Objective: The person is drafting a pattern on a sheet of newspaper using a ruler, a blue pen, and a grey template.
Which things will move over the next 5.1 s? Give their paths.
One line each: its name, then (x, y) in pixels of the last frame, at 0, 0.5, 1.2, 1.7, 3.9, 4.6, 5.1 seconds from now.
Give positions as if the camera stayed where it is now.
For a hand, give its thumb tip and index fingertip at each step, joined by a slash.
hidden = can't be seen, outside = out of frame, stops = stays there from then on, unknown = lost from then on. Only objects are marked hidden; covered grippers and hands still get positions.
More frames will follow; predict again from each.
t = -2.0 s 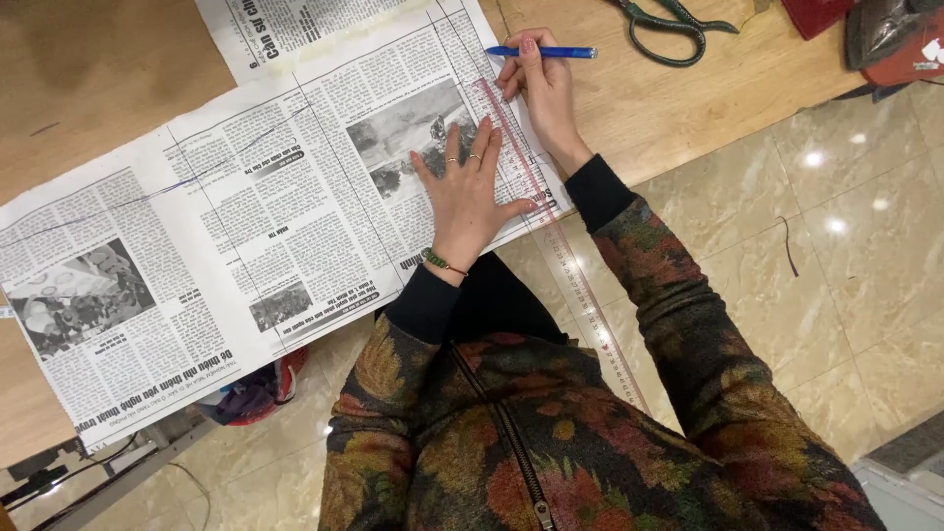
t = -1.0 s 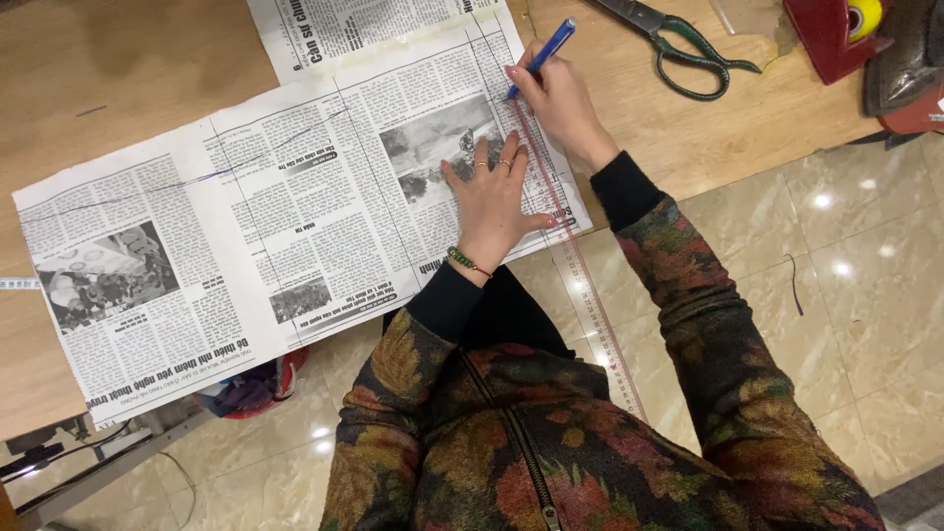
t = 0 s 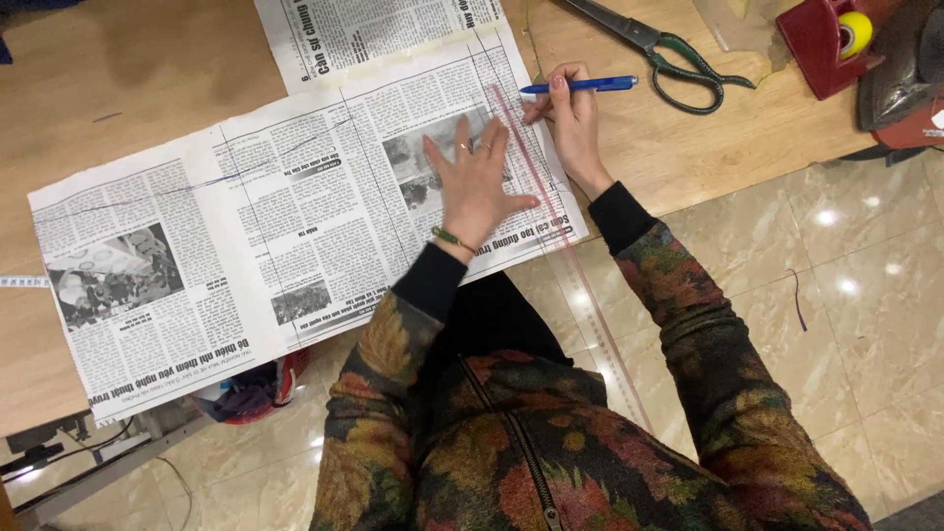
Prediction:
long clear red ruler: (572, 270) (565, 235) (560, 222) (562, 223) (557, 216) (564, 216) (540, 178)
blue pen: (580, 86) (581, 85) (580, 84) (580, 86) (468, 1) (596, 271) (597, 275)
left hand: (543, 204)/(506, 121) (527, 149)/(488, 70) (515, 130)/(478, 52) (519, 137)/(478, 51) (517, 141)/(476, 54) (519, 133)/(477, 49) (436, 196)/(402, 172)
right hand: (554, 76)/(550, 82) (556, 77)/(550, 82) (557, 77)/(551, 83) (557, 76)/(549, 81) outside (571, 295)/(591, 240) (569, 285)/(584, 238)

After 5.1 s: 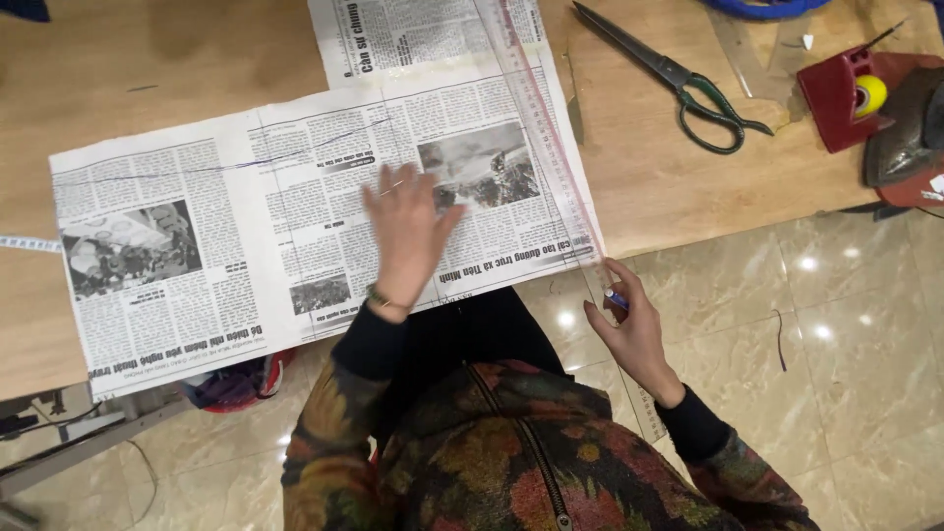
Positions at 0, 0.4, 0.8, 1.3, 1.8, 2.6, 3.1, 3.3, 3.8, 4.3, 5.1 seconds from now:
long clear red ruler: (568, 199) (420, 107) (372, 117) (374, 115) (374, 118) (375, 117) (375, 118) (374, 116) (376, 117) (383, 118) (387, 124)
blue pen: (615, 299) (479, 237) (378, 208) (392, 239) (395, 246) (396, 245) (395, 247) (395, 246) (396, 247) (441, 159) (420, 101)
taped newspaper pattern sheet: (347, 195) (352, 187) (331, 181) stops
left hand: (465, 206)/(434, 179) (427, 207)/(410, 188) (377, 120)/(364, 100) (371, 135)/(345, 106) (393, 147)/(361, 89) (391, 146)/(361, 83) (388, 146)/(361, 84) (388, 146)/(361, 83) (391, 147)/(363, 83) (400, 157)/(361, 87) (401, 163)/(369, 84)
right hand: (586, 306)/(605, 262) (471, 252)/(475, 203) (374, 225)/(384, 177) (389, 259)/(405, 202) (398, 255)/(404, 204) (398, 254)/(405, 205) (397, 258)/(402, 208) (395, 258)/(401, 209) (395, 258)/(401, 210) (431, 179)/(420, 170) (409, 108)/(403, 87)

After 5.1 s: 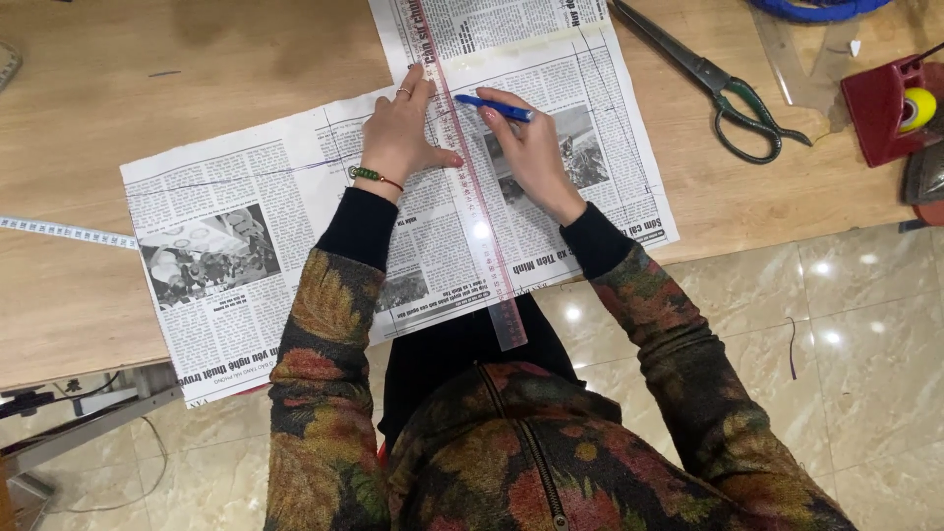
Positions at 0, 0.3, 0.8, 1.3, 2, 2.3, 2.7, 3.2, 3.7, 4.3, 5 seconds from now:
long clear red ruler: (450, 127) (452, 131) (448, 128) (450, 116) (503, 124) (528, 210) (599, 243) (627, 261) (624, 252) (616, 240) (620, 242)
blue pen: (496, 106) (462, 36) (520, 132) (507, 314) (606, 285) (657, 315) (644, 295) (656, 300) (655, 292) (647, 295) (658, 299)
left hand: (463, 165)/(433, 87) (465, 171)/(432, 82) (464, 170)/(431, 93) (461, 159)/(421, 77) (386, 176)/(365, 148) (497, 184)/(464, 165) (604, 261)/(609, 244) (595, 193)/(589, 143) (589, 177)/(573, 128) (591, 175)/(572, 128) (595, 172)/(574, 126)
right hand: (486, 113)/(478, 92) (453, 40)/(442, 22) (512, 135)/(505, 154) (490, 344)/(503, 283) (583, 301)/(598, 268) (617, 365)/(616, 336) (613, 311)/(623, 257) (625, 297)/(635, 256) (622, 288)/(634, 245) (620, 289)/(630, 245) (631, 296)/(643, 252)

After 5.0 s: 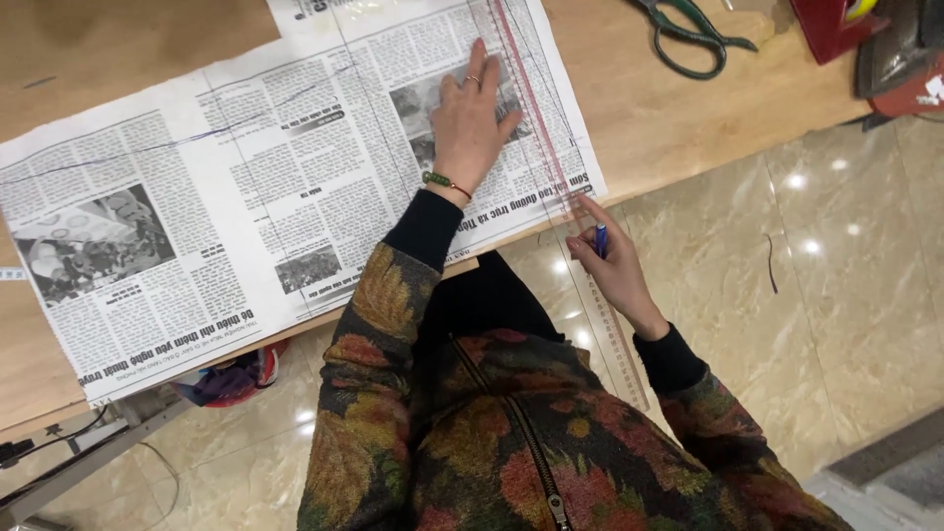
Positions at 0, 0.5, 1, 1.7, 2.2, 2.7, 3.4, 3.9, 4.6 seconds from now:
long clear red ruler: (558, 184) (557, 183) (554, 182) (483, 182) (475, 190) (489, 196) stops
blue pen: (600, 240) (604, 245) (601, 243) (562, 265) (552, 259) (546, 249) stops
taped newspaper pattern sheet: (319, 152) (319, 152) (319, 152) (301, 134) (356, 127) stops
left hand: (525, 109)/(495, 59) (521, 113)/(492, 56) (458, 153)/(444, 101) (327, 175)/(280, 167) (397, 168)/(358, 141) (413, 103)/(378, 53) (422, 108)/(379, 56) (424, 108)/(378, 56) (421, 104)/(372, 48)
right hand: (571, 241)/(581, 192) (575, 245)/(587, 218) (571, 240)/(580, 210) (526, 256)/(524, 214) (520, 254)/(515, 213) stops

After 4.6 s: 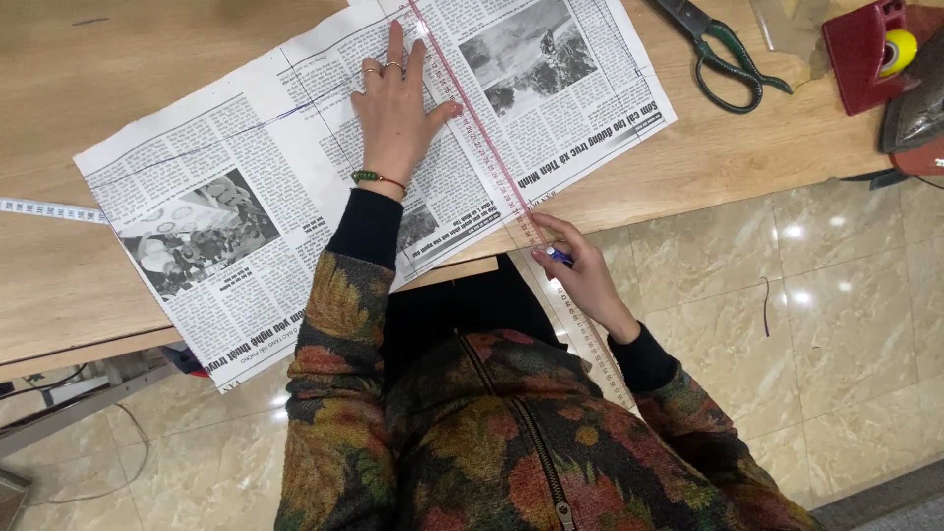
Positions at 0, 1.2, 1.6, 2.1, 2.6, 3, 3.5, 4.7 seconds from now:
long clear red ruler: (515, 202) (508, 197) (513, 199) (513, 201) (509, 196) (514, 204) (499, 110) outside
blue pen: (559, 257) (606, 213) outside (469, 74) (520, 182) (555, 257) (652, 165) outside
taped newspaper pattern sheet: (400, 115) (400, 115) (400, 115) (400, 115) (400, 115) (400, 115) (382, 134) (359, 140)
left hand: (456, 103)/(418, 43) (463, 109)/(417, 41) (469, 114)/(420, 43) (474, 116)/(423, 39) (469, 111)/(419, 41) (465, 109)/(414, 43) (379, 181)/(359, 146) (441, 71)/(392, 26)
right hand: (533, 254)/(532, 215) (590, 217)/(573, 194) outside unknown

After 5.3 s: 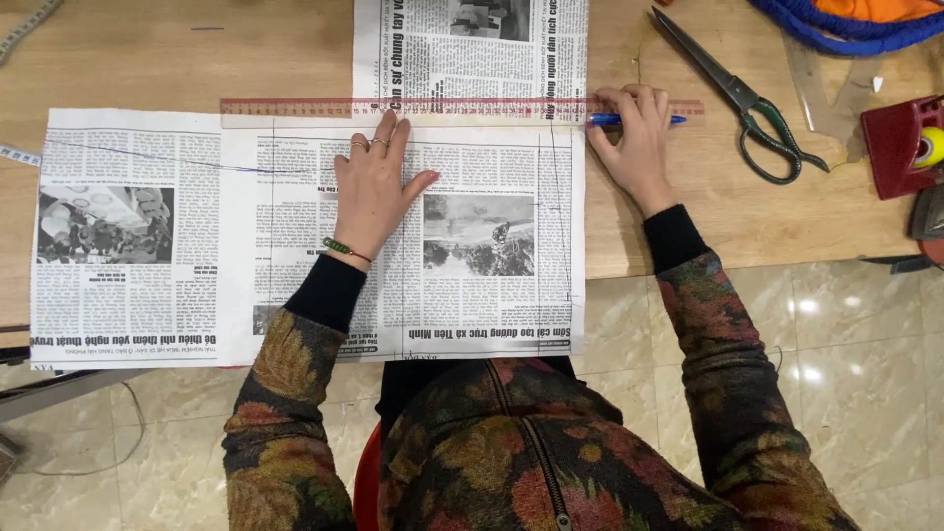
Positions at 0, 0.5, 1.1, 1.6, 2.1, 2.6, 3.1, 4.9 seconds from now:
long clear red ruler: (462, 114) (465, 111) (465, 114) (463, 113) (467, 113) (464, 113) (471, 108) (669, 199)
blue pen: (634, 119) (621, 82) (433, 57) (576, 57) (508, 56) (555, 25) (599, 90) (735, 259)
left hand: (437, 171)/(402, 120) (469, 162)/(421, 119) (525, 178)/(469, 120) (522, 171)/(477, 107) (523, 170)/(480, 109) (521, 170)/(477, 108) (508, 346)/(531, 288) unknown
right hand: (591, 124)/(600, 93) (607, 83)/(592, 71) (429, 44)/(423, 57) (568, 44)/(567, 61) (506, 40)/(499, 49) (543, 36)/(550, 49) (545, 124)/(562, 90) (725, 233)/(725, 256)

